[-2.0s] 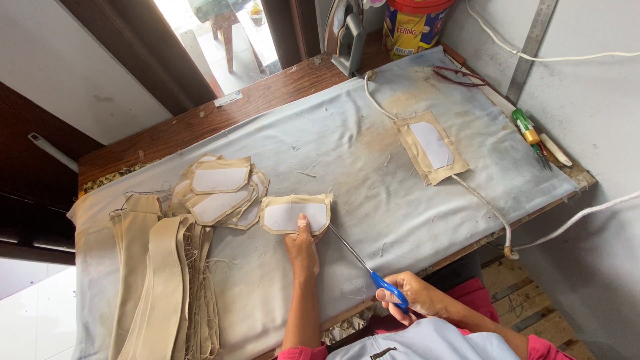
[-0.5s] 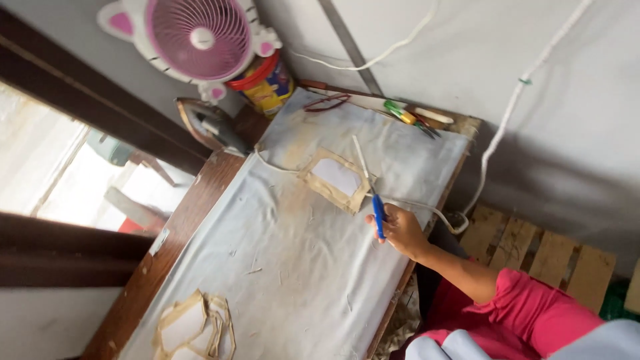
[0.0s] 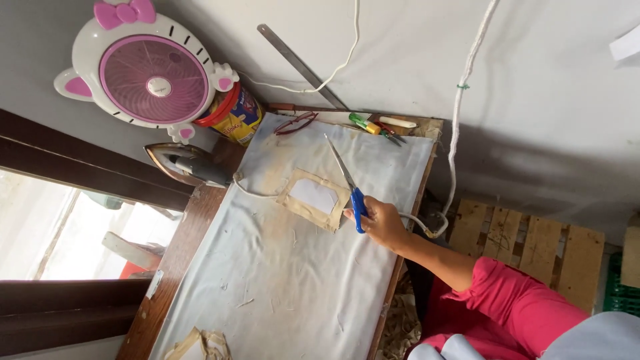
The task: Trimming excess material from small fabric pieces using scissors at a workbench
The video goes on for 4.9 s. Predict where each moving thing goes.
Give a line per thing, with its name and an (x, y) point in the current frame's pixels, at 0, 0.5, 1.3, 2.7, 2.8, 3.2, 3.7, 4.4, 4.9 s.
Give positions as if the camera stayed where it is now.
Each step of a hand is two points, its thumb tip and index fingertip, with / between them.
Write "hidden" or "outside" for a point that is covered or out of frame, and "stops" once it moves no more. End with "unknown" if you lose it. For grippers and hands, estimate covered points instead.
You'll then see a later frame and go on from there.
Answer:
blue-handled scissors: (355, 194) (350, 194) (348, 190) (348, 197) (348, 197) (350, 237) (352, 344) (335, 349) (341, 345)
beige fabric piece with white patch: (314, 198) (314, 198) (298, 251) (270, 353) (270, 353) (267, 349) (261, 359) stops
right hand: (351, 212)/(361, 218) (343, 214)/(356, 219) (342, 209)/(352, 216) (344, 214)/(352, 222) (344, 214)/(352, 223) (357, 259)/(359, 266) outside outside outside

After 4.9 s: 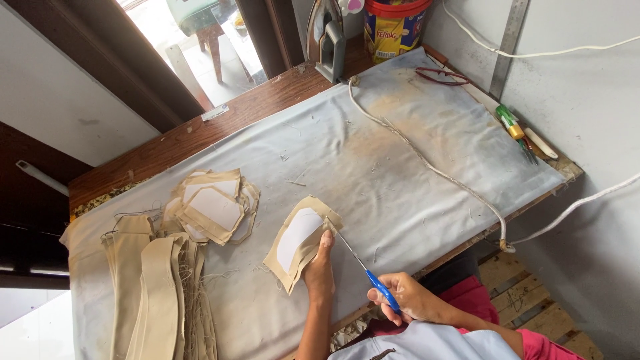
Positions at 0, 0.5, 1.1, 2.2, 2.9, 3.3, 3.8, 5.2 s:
blue-handled scissors: (370, 275) (368, 268) (371, 269) (366, 260) (370, 263) (372, 267) (372, 264) (379, 271)
beige fabric piece with white patch: (299, 240) (307, 236) (307, 236) (309, 234) (307, 234) (309, 233) stops
right hand: (375, 298)/(381, 302) (369, 285)/(375, 297) (369, 287)/(377, 297) (367, 279)/(371, 289) (369, 283)/(375, 293) (372, 287)/(378, 295) (372, 284)/(379, 292) (380, 291)/(385, 301)

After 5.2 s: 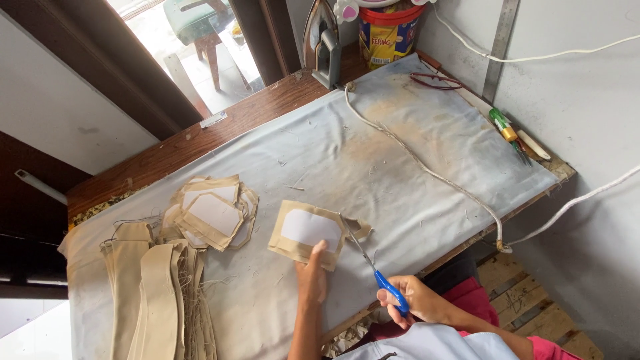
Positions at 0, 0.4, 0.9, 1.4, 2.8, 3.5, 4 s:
beige fabric piece with white patch: (308, 233) (310, 241) (310, 242) (307, 242) (314, 240) (317, 241) (326, 244)
left hand: (324, 243)/(316, 228) (318, 249)/(314, 236) (318, 250)/(316, 239) (315, 249)/(312, 239) (320, 248)/(301, 225) (324, 249)/(306, 225) (332, 252)/(317, 225)
right hand: (379, 294)/(385, 304) (379, 299)/(389, 308) (377, 301)/(386, 309) (388, 308)/(396, 311) (381, 305)/(388, 309) (375, 300)/(391, 307) (371, 287)/(377, 298)

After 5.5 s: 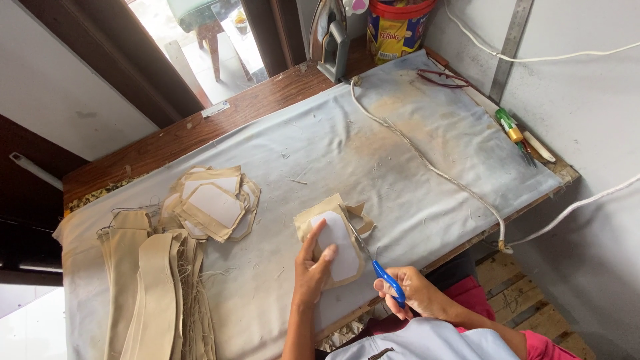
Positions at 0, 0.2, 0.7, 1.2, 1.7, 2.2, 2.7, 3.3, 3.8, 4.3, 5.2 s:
blue-handled scissors: (376, 265) (378, 271) (385, 273) (383, 273) (391, 277) (393, 289) (396, 288) (389, 283) (390, 284) (389, 279) (424, 254)
beige fabric piece with white patch: (331, 243) (326, 246) (335, 258) (334, 258) (334, 259) (331, 275) (331, 273) (334, 277) (334, 277) (335, 278) (308, 257)
beige fabric offcut strip: hidden hidden hidden hidden hidden hidden hidden (366, 250) (366, 250) (366, 250) (389, 350)
left hand: (333, 247)/(326, 223) (324, 247)/(322, 226) (331, 256)/(335, 235) (331, 255)/(336, 234) (328, 250)/(324, 227) (333, 258)/(333, 234) (332, 258)/(333, 233) (336, 261)/(335, 235) (337, 263)/(338, 238) (334, 261)/(334, 236) (396, 339)/(397, 335)
right hand: (377, 284)/(380, 294) (380, 293)/(388, 301) (388, 291)/(398, 302) (386, 288)/(397, 302) (393, 301)/(400, 307) (402, 310)/(412, 310) (403, 312)/(416, 311) (392, 303)/(411, 302) (393, 307)/(405, 308) (396, 301)/(407, 304) (426, 272)/(428, 285)

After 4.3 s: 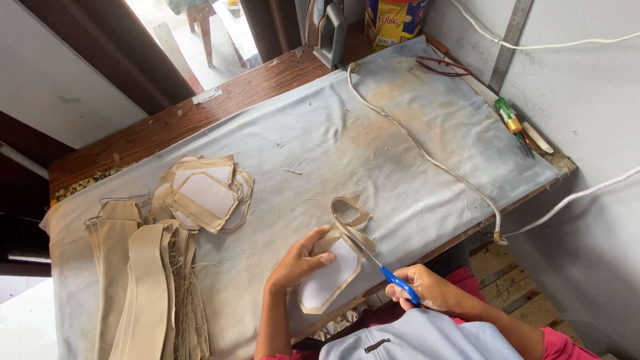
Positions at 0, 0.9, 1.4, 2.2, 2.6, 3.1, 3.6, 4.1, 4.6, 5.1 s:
blue-handled scissors: (385, 271) (420, 246) (416, 246) (403, 257) (387, 290) (388, 280) (380, 286) stops
beige fabric piece with white patch: (330, 271) (303, 249) (303, 249) (313, 244) (296, 223) (308, 235) (298, 227) (302, 219) stops
beige fabric offcut strip: (365, 243) (385, 342) hidden hidden hidden hidden hidden hidden hidden hidden
left hand: (329, 254)/(329, 228) (391, 331)/(392, 327) (331, 210)/(332, 207) (296, 252)/(285, 257) (313, 232)/(315, 228) (308, 251)/(307, 246) (303, 247)/(302, 242) (306, 235)/(304, 226) (304, 236)/(298, 226) (304, 236)/(298, 226)
right hand: (392, 293)/(402, 296) (422, 264)/(423, 277) (419, 265)/(420, 278) (405, 276)/(412, 289) (391, 309)/(403, 312) (392, 302)/(404, 307) (387, 309)/(395, 312) (383, 313)/(395, 314) stops

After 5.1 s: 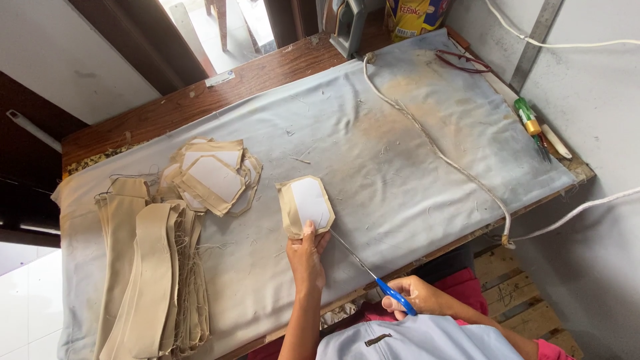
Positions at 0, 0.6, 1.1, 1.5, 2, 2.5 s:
blue-handled scissors: (380, 282) (379, 282) (378, 282) (376, 285) (364, 283) (365, 282)
beige fabric piece with white patch: (306, 206) (306, 206) (305, 205) (287, 212) stops
left hand: (310, 222)/(304, 212) (310, 223)/(304, 213) (309, 223)/(305, 214) (283, 233)/(279, 226) (290, 232)/(284, 226) (291, 232)/(284, 226)
right hand: (382, 304)/(395, 306) (384, 306)/(395, 305) (384, 306)/(395, 306) (381, 305)/(392, 310) (369, 304)/(379, 306) (369, 303)/(380, 307)

